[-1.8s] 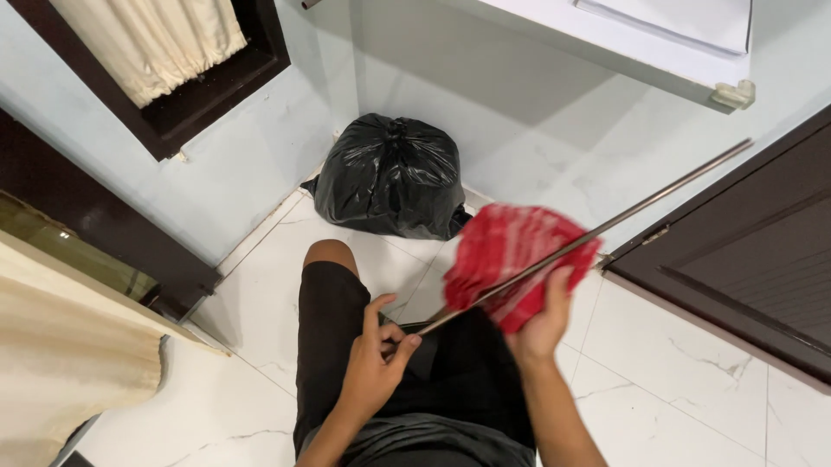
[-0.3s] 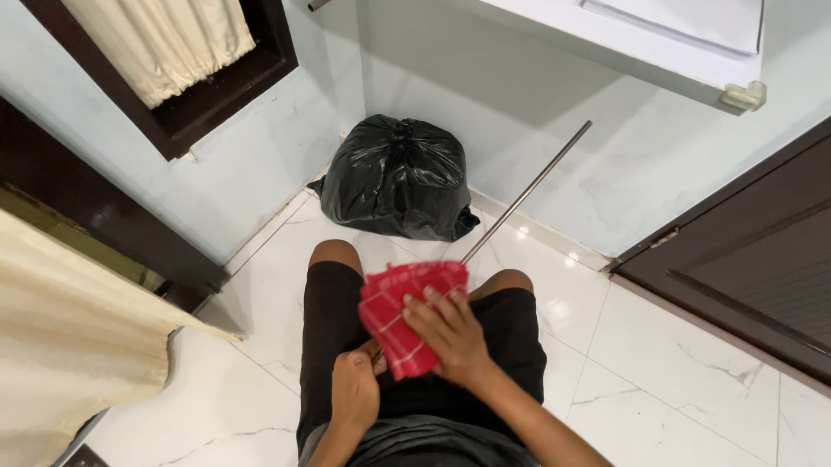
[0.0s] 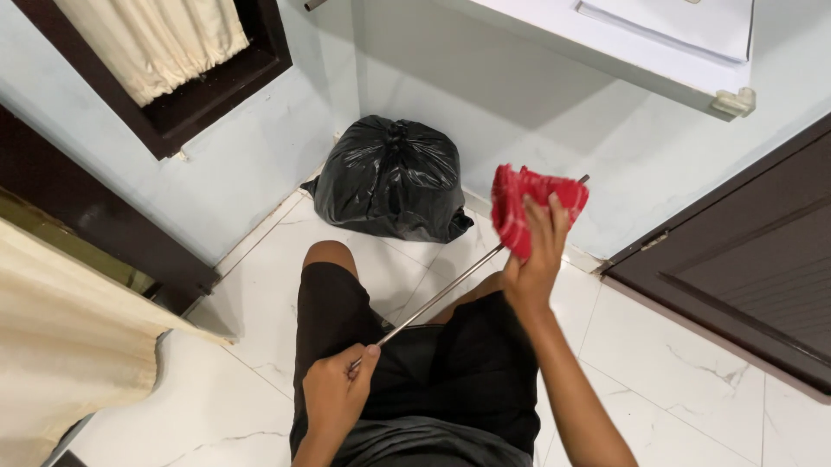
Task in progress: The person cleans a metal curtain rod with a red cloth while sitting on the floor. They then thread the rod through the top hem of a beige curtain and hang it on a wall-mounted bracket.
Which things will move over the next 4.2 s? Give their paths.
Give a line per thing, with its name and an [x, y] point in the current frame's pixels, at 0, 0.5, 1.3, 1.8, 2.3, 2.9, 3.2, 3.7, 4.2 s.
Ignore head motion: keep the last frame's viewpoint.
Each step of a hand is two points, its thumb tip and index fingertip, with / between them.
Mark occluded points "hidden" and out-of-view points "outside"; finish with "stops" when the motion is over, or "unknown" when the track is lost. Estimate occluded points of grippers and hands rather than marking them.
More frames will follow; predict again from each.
red checked cloth: [532, 205] [518, 224] [559, 199] [535, 229] [539, 234] [565, 263] [575, 267] [559, 303] [607, 280]
thin metal curtain rod: [467, 272] [473, 272] [451, 290] [437, 319] [439, 322] [451, 322] [446, 330] [437, 343] [453, 337]
left hand: [374, 344]/[368, 373] [344, 349]/[373, 375] [353, 358]/[336, 383] [334, 369]/[315, 387] [337, 370]/[313, 405] [352, 362]/[336, 372] unknown
right hand: [521, 244]/[523, 202] [508, 250]/[509, 223] [560, 226]/[559, 197] [563, 227]/[548, 235] [564, 237]/[550, 246] [594, 254]/[579, 258] [608, 268]/[592, 260] [572, 284]/[566, 293] [642, 301]/[625, 273]

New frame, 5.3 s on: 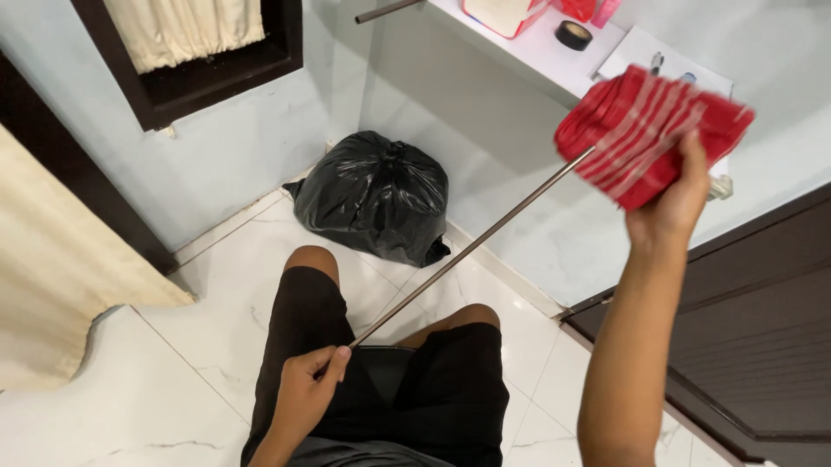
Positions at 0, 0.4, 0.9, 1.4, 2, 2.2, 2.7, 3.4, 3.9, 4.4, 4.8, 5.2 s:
red checked cloth: [647, 134] [671, 74] hidden hidden hidden hidden hidden hidden hidden hidden hidden hidden
thin metal curtain rod: [465, 252] [446, 245] [343, 243] [276, 249] [194, 261] [205, 254] [278, 234] [299, 273] [300, 282] [315, 286] [285, 277] [217, 319]
thicker metal curtain rod: [388, 9] [388, 9] [388, 9] outside outside [93, 60] [120, 119] [223, 227] [277, 279] [282, 285] [248, 270] [122, 320]
long beige curtain: [55, 272] [55, 272] [55, 272] [55, 272] [55, 272] [55, 272] [55, 272] [55, 272] outside outside outside hidden
left hand: [346, 348]/[336, 379] [336, 359]/[329, 390] [280, 395]/[289, 426] [256, 420]/[276, 444] [216, 443]/[242, 464] [217, 426]/[242, 446] [241, 375]/[229, 363] [170, 267]/[138, 239] [144, 277]/[124, 263] [229, 314]/[217, 311] [174, 303]/[164, 307] outside
right hand: [694, 132]/[674, 113] [730, 37]/[751, 49] [415, 46]/outside [392, 14]/[402, 11] [193, 88]/[201, 54] [160, 196]/[166, 161] [240, 213]/[238, 229] [278, 265]/[292, 283] [299, 279]/[305, 295] [292, 281]/[308, 299] [266, 271]/[275, 287] [183, 341]/[178, 333]

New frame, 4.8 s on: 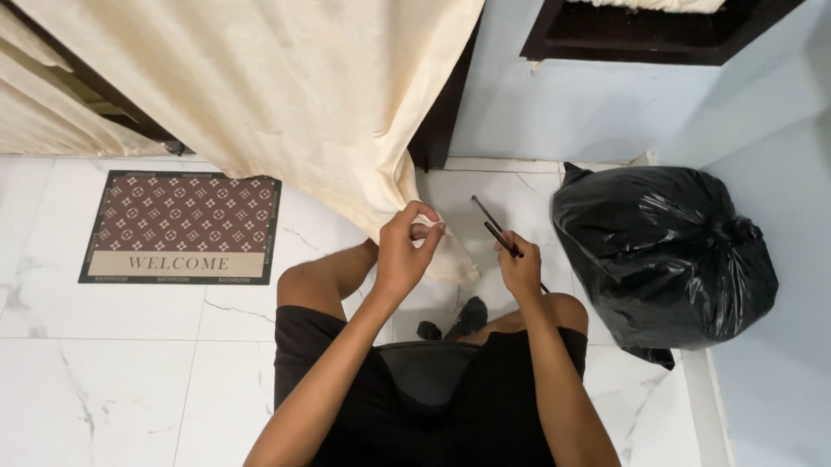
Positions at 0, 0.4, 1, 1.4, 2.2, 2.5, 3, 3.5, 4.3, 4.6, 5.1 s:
thin metal curtain rod: [512, 252] [464, 271] [480, 311] [464, 338] [761, 442] [725, 453] [700, 440] outside [534, 421] [538, 375] [510, 388]
thicker metal curtain rod: [493, 223] [413, 218] [475, 299] [450, 344] [603, 370] [624, 387] [603, 382] [545, 423] [303, 351] [277, 322] [254, 382]
long beige curtain: [305, 97] [89, 233] hidden hidden outside outside outside hidden hidden hidden outside
left hand: [442, 225]/[433, 222] [351, 212]/[337, 200] [396, 366]/[395, 372] [363, 359]/[390, 332] [240, 326]/[207, 291] [286, 326]/[282, 296] [298, 333]/[293, 305] [356, 350]/[336, 310] [410, 382]/[385, 349] [395, 373]/[411, 361] [188, 372]/[240, 370]
right hand: [502, 233]/[495, 251] [428, 264]/[431, 256] [441, 283]/[440, 295] [417, 333]/[414, 335] outside/[752, 420] outside/[787, 460] outside outside/[628, 437] [492, 383]/[467, 368] [482, 341]/[460, 342] [468, 356]/[445, 355]

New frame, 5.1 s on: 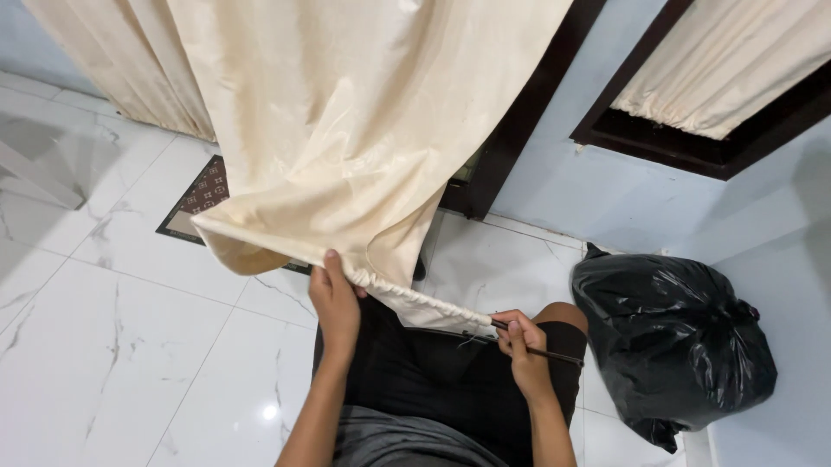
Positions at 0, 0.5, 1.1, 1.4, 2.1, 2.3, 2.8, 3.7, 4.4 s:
thin metal curtain rod: [539, 352] [557, 350] [536, 347] [542, 356] [535, 344] [543, 338] [541, 344] [534, 343] [557, 330]
thicker metal curtain rod: [364, 278] [358, 255] [374, 246] [367, 280] [358, 280] [348, 270] [356, 273] [356, 274] [340, 272]
long beige curtain: [364, 143] [383, 138] [393, 147] [396, 154] [404, 154] [395, 157] [403, 160] [407, 158] [391, 156]
left hand: [332, 249]/[355, 268] [322, 263]/[317, 268] [407, 264]/[412, 281] [276, 243]/[305, 247] [320, 256]/[341, 254] [362, 256]/[367, 263] [360, 263]/[372, 262] [328, 258]/[343, 273] [300, 257]/[316, 269]
right hand: [510, 318]/[489, 319] [521, 309]/[503, 311] [515, 307]/[496, 302] [513, 312]/[492, 310] [502, 308]/[485, 311] [512, 304]/[493, 306] [512, 307]/[492, 310] [509, 311]/[505, 287] [492, 332]/[528, 284]

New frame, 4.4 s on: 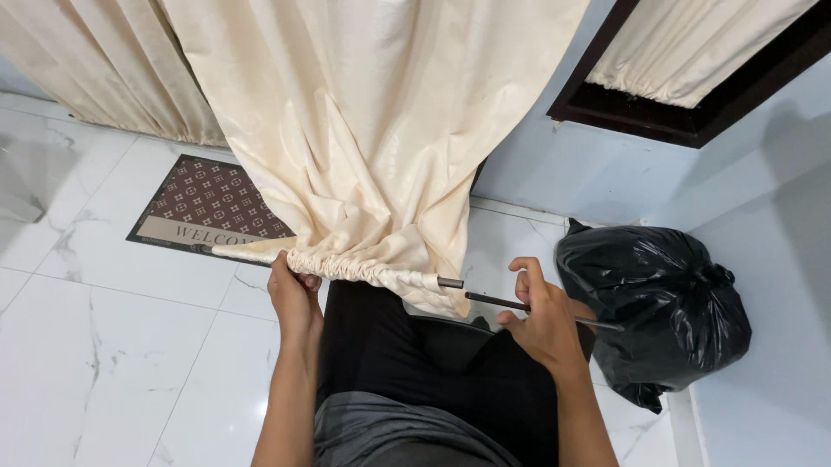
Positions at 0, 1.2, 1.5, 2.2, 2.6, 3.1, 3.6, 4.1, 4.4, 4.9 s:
thin metal curtain rod: [545, 311] [600, 326] [603, 339] [594, 347] [585, 307] [647, 321] [650, 296] [664, 310] [676, 304] [670, 303]
thicker metal curtain rod: [325, 265] [279, 255] [313, 259] [324, 261] [277, 258] [310, 259] [293, 258] [311, 262] stops
long beige curtain: [370, 143] [367, 147] [364, 150] [374, 151] [362, 149] [367, 151] [360, 153] [378, 160] stops
left hand: [282, 252]/[299, 263] [270, 246]/[288, 259] [304, 248]/[318, 265] [320, 252]/[335, 263] [259, 247]/[277, 257] [308, 254]/[323, 262] [293, 252]/[311, 259] [310, 256]/[325, 270] stops
right hand: [482, 317]/[515, 267] [499, 311]/[531, 290] [474, 324]/[495, 287] [467, 311]/[472, 303] [568, 297]/[574, 294] [449, 300]/[459, 267] [481, 290]/[485, 272] [450, 288]/[452, 280] [468, 286]/[468, 275] [426, 288]/[428, 266]

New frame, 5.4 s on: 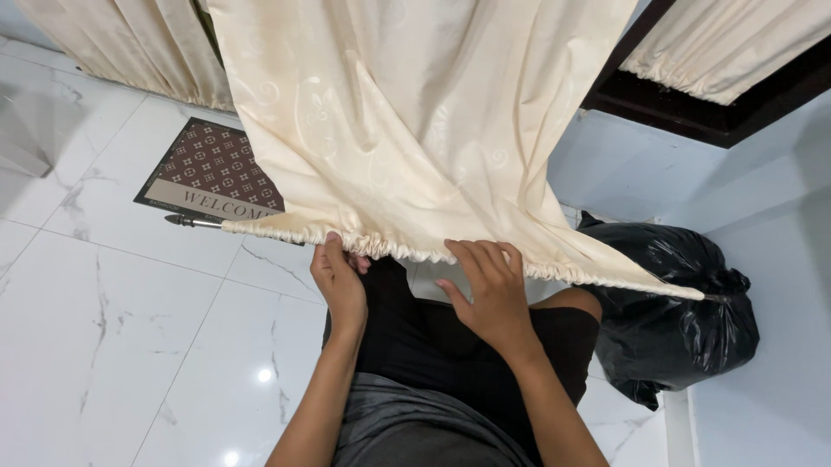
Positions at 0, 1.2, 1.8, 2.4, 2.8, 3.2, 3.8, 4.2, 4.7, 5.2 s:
thin metal curtain rod: [714, 297] [732, 294] [753, 280] [754, 272] [702, 262] [673, 268] [670, 268] [675, 267] [687, 273] [691, 266]
thicker metal curtain rod: [344, 241] [344, 245] [348, 252] [341, 252] [303, 249] [300, 245] [287, 245] [290, 245] [296, 244] [287, 241]
long beige curtain: [413, 136] [418, 142] [410, 128] [408, 117] [381, 108] [381, 121] [378, 128] [377, 124] [386, 129] [384, 127]
left hand: [331, 233]/[350, 250] [245, 221]/[266, 255] [354, 263]/[345, 275] [423, 262]/[414, 251] [371, 256]/[361, 247] stops
right hand: [440, 279]/[449, 244] [492, 271]/[479, 252] [493, 274]/[476, 253] [476, 283]/[494, 244] [727, 259]/[745, 245] [680, 261]/[689, 249] [636, 267]/[647, 257] [604, 266]/[632, 248] [536, 264]/[538, 255] [507, 265]/[509, 247]

